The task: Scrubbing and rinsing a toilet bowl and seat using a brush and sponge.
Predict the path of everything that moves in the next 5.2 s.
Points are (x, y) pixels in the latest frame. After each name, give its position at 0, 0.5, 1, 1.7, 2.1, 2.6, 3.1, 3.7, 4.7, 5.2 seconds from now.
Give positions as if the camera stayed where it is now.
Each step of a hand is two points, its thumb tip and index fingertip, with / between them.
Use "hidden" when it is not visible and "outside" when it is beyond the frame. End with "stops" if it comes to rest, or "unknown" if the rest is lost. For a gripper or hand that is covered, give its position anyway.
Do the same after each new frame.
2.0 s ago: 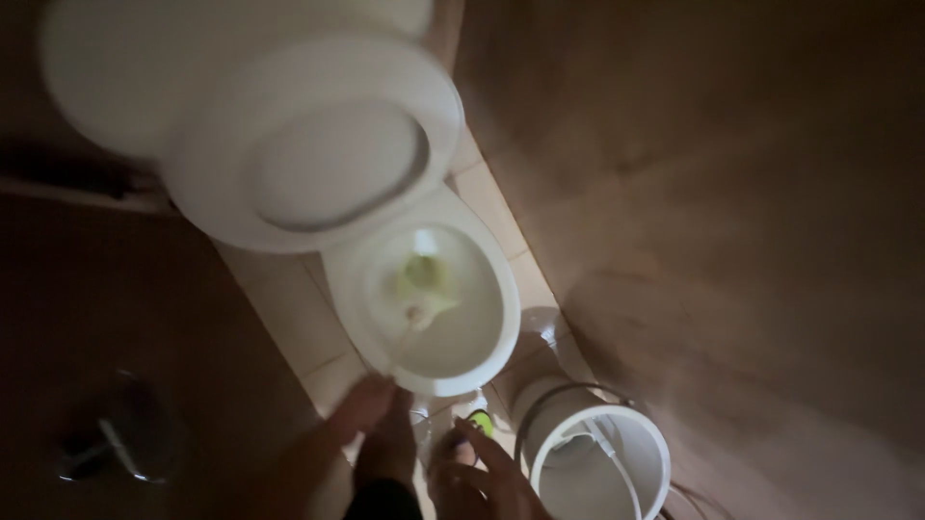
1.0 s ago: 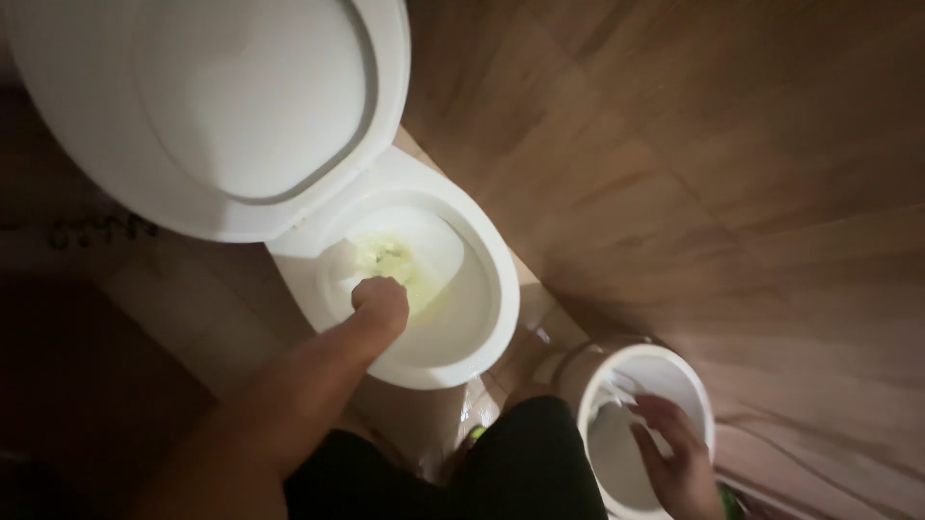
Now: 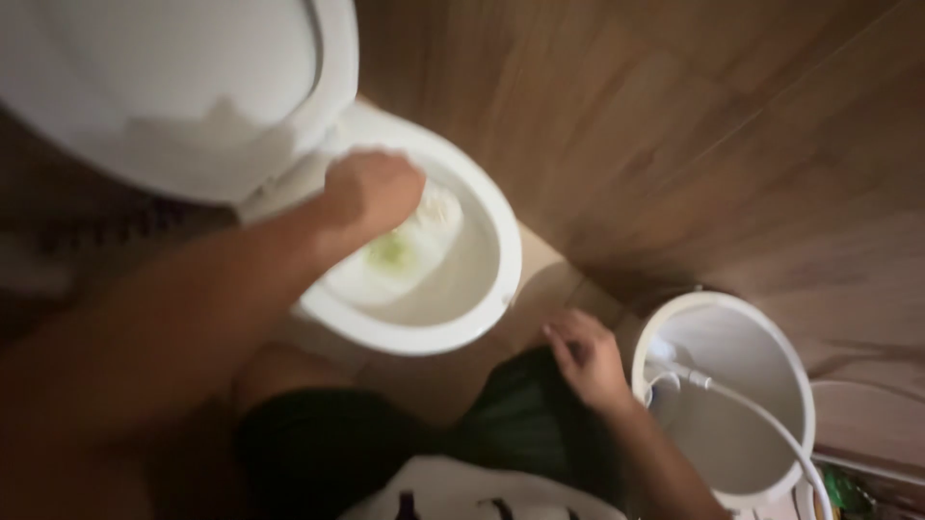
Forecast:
white toilet brush: (428, 208) (440, 231) (407, 243) (425, 195) (385, 291) (462, 220) (440, 205) (450, 230) (378, 204) (341, 190)
left hand: (403, 234)/(394, 232) (409, 217)/(405, 223) (385, 251)/(381, 255) (439, 177)/(428, 213) (368, 198)/(376, 242) (451, 167)/(459, 214) (408, 175)/(390, 196) (454, 185)/(444, 227) (390, 144)/(372, 185) (322, 110)/(329, 121)
right hand: (553, 350)/(550, 347) (533, 325)/(526, 316) (540, 323)/(534, 313) (493, 271)/(492, 267) (489, 231)/(490, 212) (514, 221)/(516, 223) (494, 227)/(511, 217) (508, 212)/(510, 207) stops

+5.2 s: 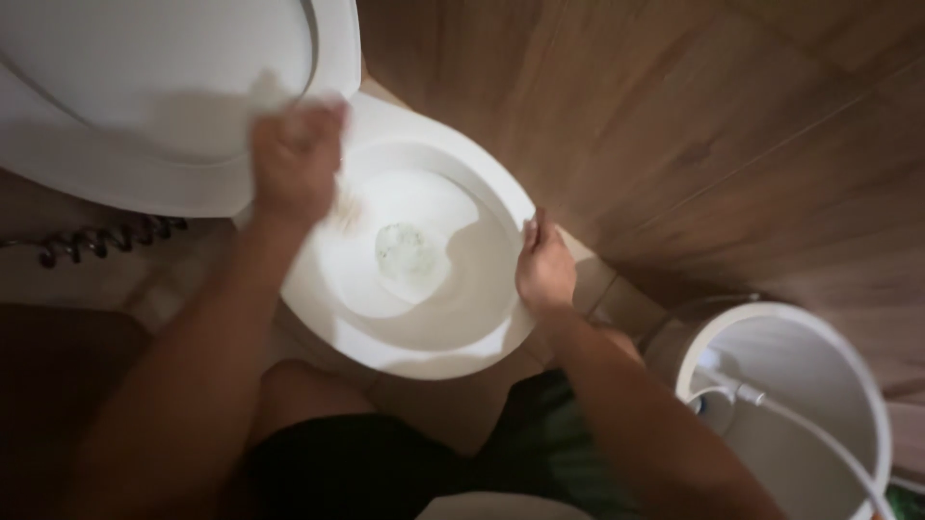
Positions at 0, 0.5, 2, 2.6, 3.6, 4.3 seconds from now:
white toilet brush: (341, 207) (437, 283) (439, 265) (433, 185) (379, 242) (399, 247)
left hand: (314, 114)/(323, 127) (370, 185)/(372, 228) (395, 193)/(403, 243) (352, 161)/(348, 178) (375, 189)/(369, 232) (454, 257)/(451, 264)

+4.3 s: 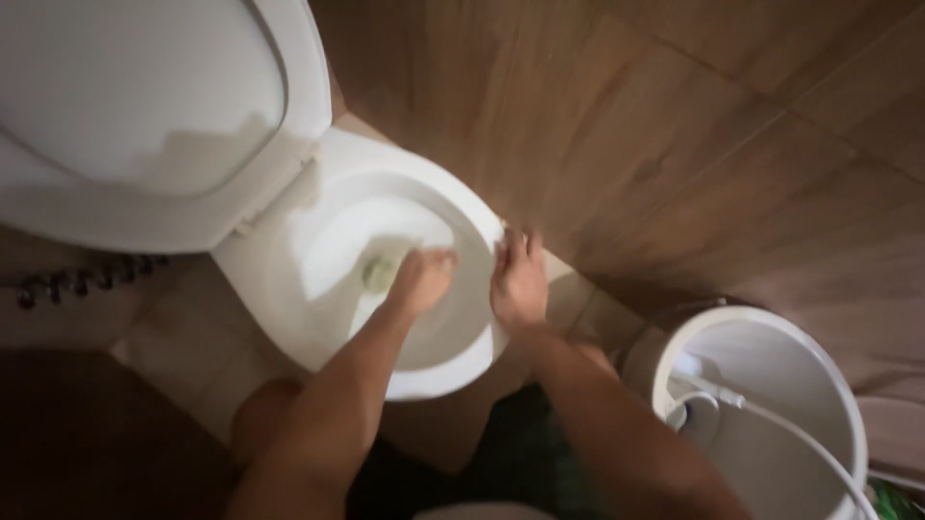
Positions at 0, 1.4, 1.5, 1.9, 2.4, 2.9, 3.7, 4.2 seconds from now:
white toilet brush: (389, 269) (406, 286) (393, 280) (403, 279) (409, 273) (410, 274) (410, 271) (403, 268)
left hand: (442, 279)/(439, 286) (209, 286)/(205, 282) (258, 276)/(252, 275) (211, 279)/(211, 276) (204, 266)/(202, 265) (202, 269)/(203, 267) (186, 269)/(186, 267) (193, 268)/(191, 266)
right hand: (505, 247)/(504, 235) (426, 288)/(448, 302) (437, 290)/(446, 281) (444, 286)/(450, 281) (451, 285)/(456, 278) (458, 279)/(464, 274) (428, 268)/(452, 288) (425, 284)/(430, 286)

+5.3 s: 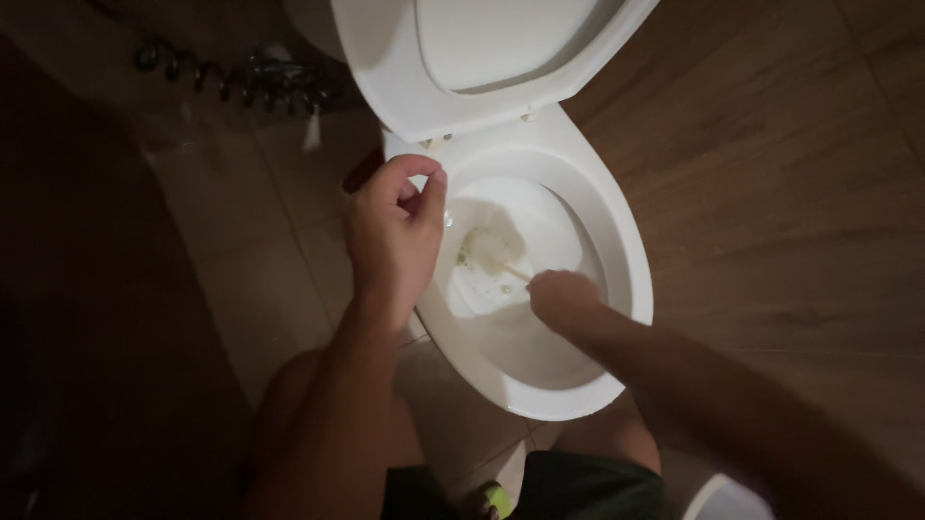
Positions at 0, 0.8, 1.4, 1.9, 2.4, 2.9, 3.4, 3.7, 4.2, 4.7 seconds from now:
white toilet brush: (512, 270) (491, 307) (482, 281) (524, 289) (500, 278) (501, 298) (529, 256) (514, 249) (534, 258) (536, 257)
left hand: (438, 185)/(442, 182) (490, 326)/(485, 315) (458, 308)/(444, 313) (487, 332)/(476, 333) (471, 290)/(454, 290) (476, 281)/(460, 287) (499, 240)/(479, 248) (497, 235)/(479, 241) (514, 239)/(490, 247) (554, 227)/(527, 230)
right hand: (535, 297)/(547, 303) (656, 309)/(652, 306) (680, 343)/(659, 337) (682, 338)/(666, 333) (667, 328)/(658, 327) (665, 329)/(663, 329) (653, 328)/(652, 335) (660, 324)/(664, 325) (660, 327)/(664, 328) (654, 331)/(658, 332)

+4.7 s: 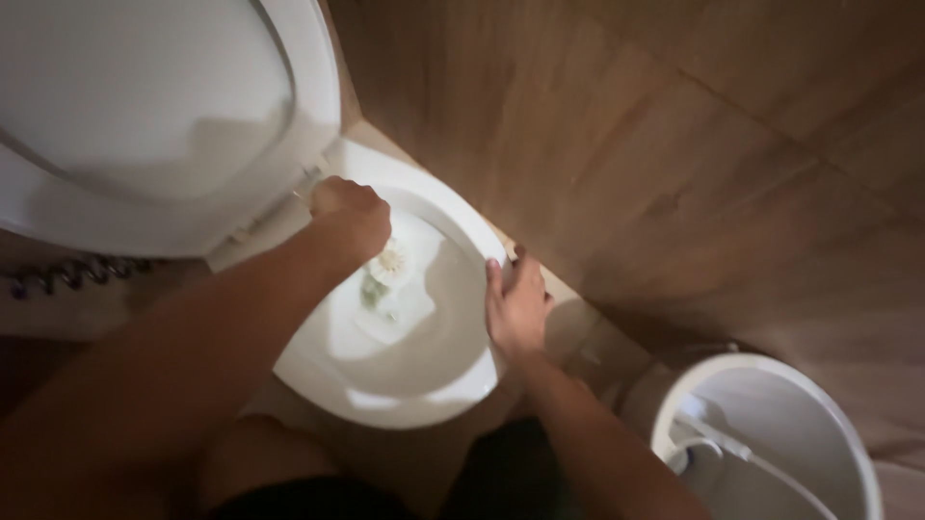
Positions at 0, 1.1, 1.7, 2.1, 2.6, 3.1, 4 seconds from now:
white toilet brush: (380, 253) (334, 284) (387, 333) (425, 320) (382, 243) (363, 219) (389, 249)
left hand: (374, 220)/(361, 235) (367, 296)/(360, 302) (337, 343)/(329, 350) (379, 335)/(374, 355) (339, 243)/(335, 261) (321, 233)/(315, 258) (342, 212)/(337, 217)
right hand: (498, 260)/(520, 253) (496, 252)/(521, 244) (494, 248)/(518, 238) (508, 256)/(518, 248) (517, 247)/(521, 246) (515, 243)/(518, 247) (509, 258)/(524, 243)

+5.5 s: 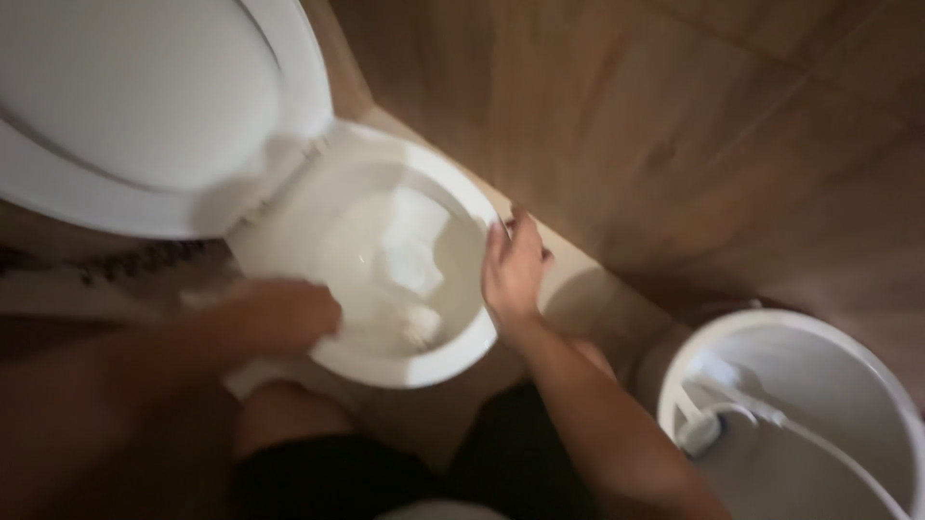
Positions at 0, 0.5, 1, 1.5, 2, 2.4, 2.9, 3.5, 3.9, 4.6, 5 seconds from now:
white toilet brush: (373, 318) (394, 287) (414, 274) (441, 308) (426, 276) (393, 234) (387, 271) (358, 301) (311, 275) (368, 234) (401, 211)
left hand: (335, 323)/(320, 335) (366, 306)/(355, 318) (375, 312)/(366, 324) (395, 331)/(401, 330) (342, 321)/(340, 352) (398, 211)/(379, 231) (377, 216)/(378, 239) (336, 188)/(354, 194) (334, 173)/(337, 193) (364, 145)/(361, 192) (482, 307)/(441, 310)
right hand: (505, 228)/(519, 216) (502, 234)/(517, 219) (500, 241)/(509, 237) (394, 342)/(398, 302) (423, 291)/(413, 291) (509, 232)/(537, 217) (506, 239)/(529, 224) (506, 236)/(531, 221) (508, 247)/(532, 233) (527, 235)/(543, 224) (508, 240)/(534, 224)

